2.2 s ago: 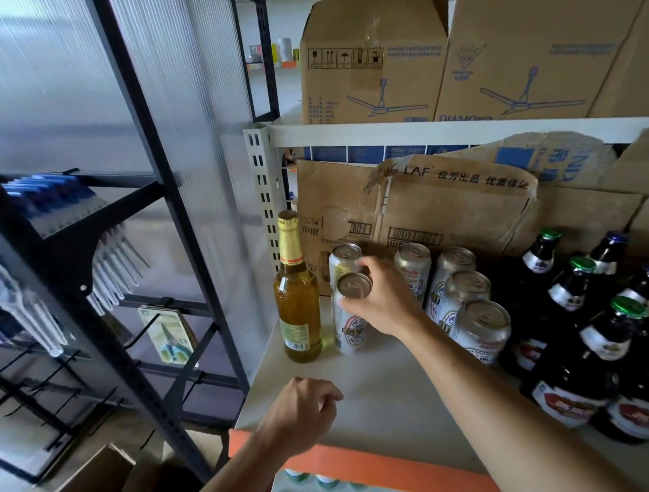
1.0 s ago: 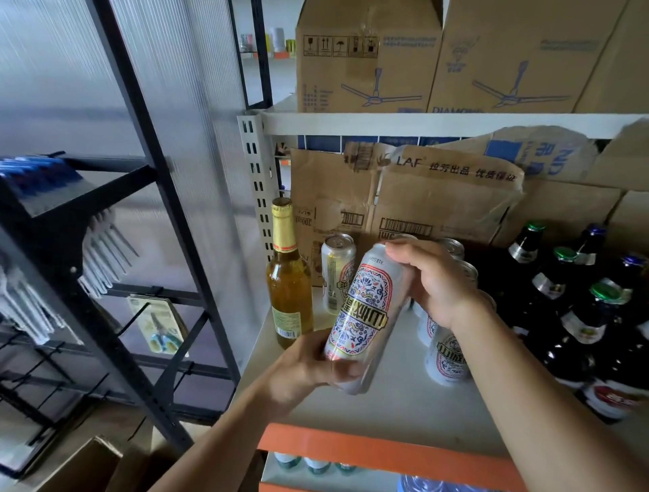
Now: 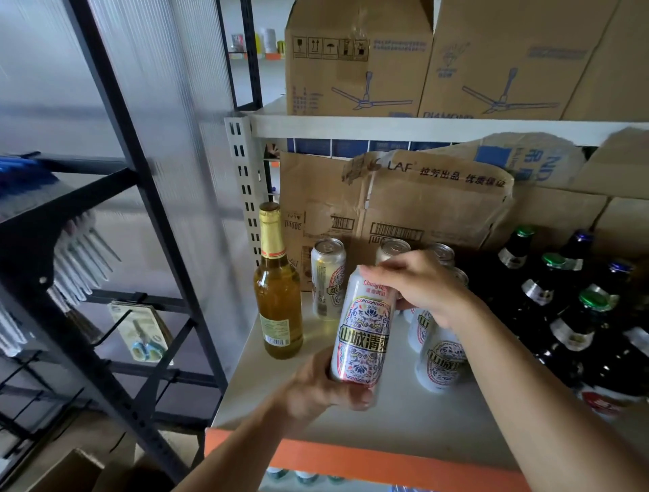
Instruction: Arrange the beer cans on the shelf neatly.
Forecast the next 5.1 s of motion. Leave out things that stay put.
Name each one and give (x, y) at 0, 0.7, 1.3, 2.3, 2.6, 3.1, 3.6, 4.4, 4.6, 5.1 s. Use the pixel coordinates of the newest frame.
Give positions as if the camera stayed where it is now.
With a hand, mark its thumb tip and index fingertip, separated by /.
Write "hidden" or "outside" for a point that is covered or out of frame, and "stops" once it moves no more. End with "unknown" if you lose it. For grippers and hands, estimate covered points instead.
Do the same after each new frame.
white patterned beer can: (364, 333) (393, 307) (401, 302) (415, 293) (413, 296) (405, 299) (392, 303) stops
white patterned beer can: (329, 278) (329, 278) (329, 278) (329, 278) (329, 278) (329, 278) (329, 278) (329, 278) (323, 282) (330, 307)
left hand: (374, 400)/(372, 370) (381, 369)/(371, 341) (396, 353)/(380, 343) (403, 348)/(383, 329) (403, 347)/(382, 326) (401, 346)/(379, 327) (391, 351)/(369, 327) (308, 392)/(306, 381) (304, 392)/(306, 382) (322, 395)/(310, 359)
right hand: (355, 268)/(366, 285) (381, 268)/(398, 277) (380, 288)/(407, 284) (387, 285)/(416, 279) (405, 270)/(406, 251) (414, 264)/(411, 252) (429, 239)/(413, 235) (321, 253)/(328, 226) (311, 262)/(327, 231) (309, 275)/(336, 270)

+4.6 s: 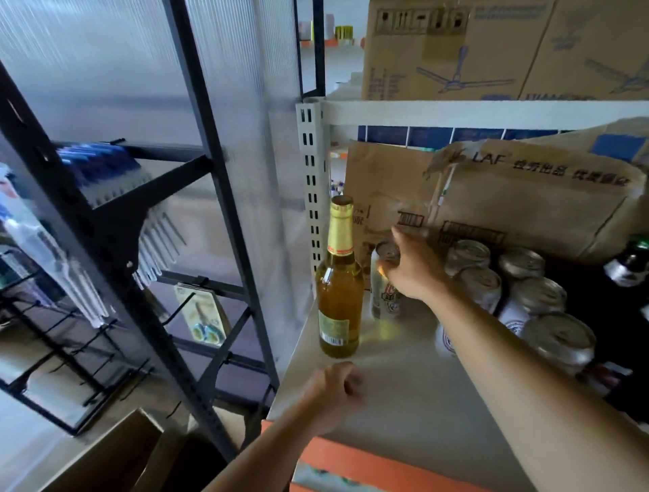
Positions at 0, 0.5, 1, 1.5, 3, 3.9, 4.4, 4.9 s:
white patterned beer can: (384, 282) (398, 311) (404, 330) (407, 339) (453, 346) (480, 351) (487, 349) (476, 349)
left hand: (361, 397)/(361, 385) (382, 404)/(367, 362) (400, 410)/(393, 374) (408, 427)/(416, 388) (457, 426)/(446, 375) (481, 408)/(451, 381) (486, 400)/(454, 375) (482, 401)/(450, 370)
right hand: (375, 260)/(392, 227) (378, 276)/(407, 272) (404, 250)/(448, 288) (427, 270)/(407, 269) (450, 281)/(470, 300) (460, 324)/(480, 283) (469, 333)/(486, 288) (571, 294)/(547, 283)

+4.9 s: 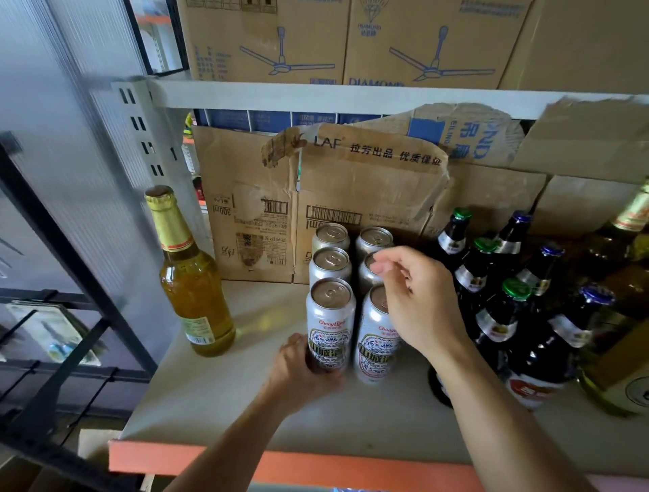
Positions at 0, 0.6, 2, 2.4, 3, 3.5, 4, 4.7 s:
golden beer bottle with gold foil neck: (194, 285) (194, 285) (194, 285) (195, 288) (185, 308) (223, 311) (245, 322) (336, 374)
left hand: (343, 373)/(320, 349) (343, 374)/(320, 346) (216, 398)/(219, 388) (177, 383)/(185, 376) (183, 388)/(180, 351) (205, 401)/(206, 348) (179, 450)/(213, 388) outside/(287, 466)
right hand: (390, 266)/(372, 258) (369, 320)/(393, 285) (202, 276)/(212, 255) (133, 221)/(165, 219) (129, 245)/(133, 232) (128, 247)/(162, 253) (242, 204)/(240, 230) (379, 238)/(384, 270)

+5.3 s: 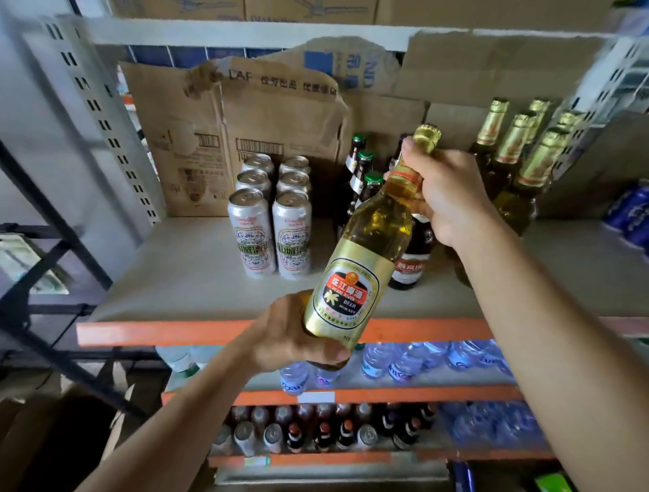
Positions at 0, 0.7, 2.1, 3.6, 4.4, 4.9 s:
golden beer bottle with gold foil neck: (365, 254) (405, 239) (583, 227) (563, 211) (551, 216) (536, 220)
left hand: (346, 356)/(343, 325) (379, 328)/(372, 299) (537, 312)/(513, 304) (485, 279)/(466, 268) (481, 278)/(465, 261) (495, 274)/(476, 251)
right hand: (399, 138)/(394, 161) (447, 135)/(444, 147) (633, 148)/(636, 152) (566, 200)/(568, 184) (553, 215)/(559, 193) (528, 250)/(532, 230)

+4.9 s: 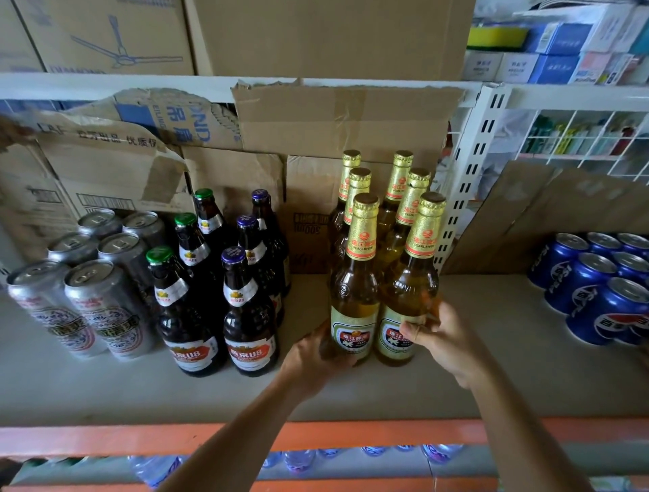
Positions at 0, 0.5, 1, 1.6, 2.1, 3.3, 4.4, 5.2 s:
dark beer bottle with green cap: (184, 319) (184, 319) (184, 319) (188, 320) (185, 320) (186, 318) (196, 321) (199, 322)
left hand: (357, 359)/(348, 325) (349, 372)/(328, 344) (211, 391)/(192, 404) (209, 372)/(197, 332) (202, 367)/(197, 334) (202, 377)/(192, 316) (174, 254)/(214, 260) (183, 255)/(221, 264)
right hand: (397, 330)/(402, 305) (397, 318)/(419, 309) (244, 358)/(275, 330) (225, 357)/(262, 321) (232, 357)/(264, 319) (257, 374)/(266, 340) (281, 260)/(271, 267) (272, 255)/(254, 266)

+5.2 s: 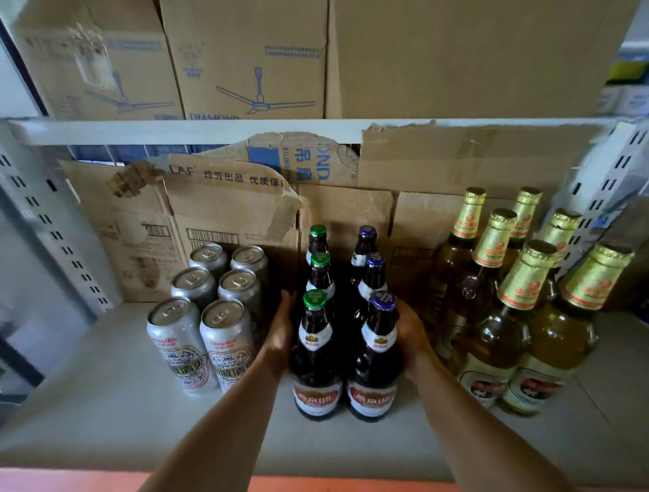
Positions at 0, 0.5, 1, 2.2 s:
dark beer bottle with green cap: (315, 362) (316, 362) (317, 363) (302, 369)
dark beer bottle with blue cap: (374, 363) (374, 363) (374, 363) (355, 374)

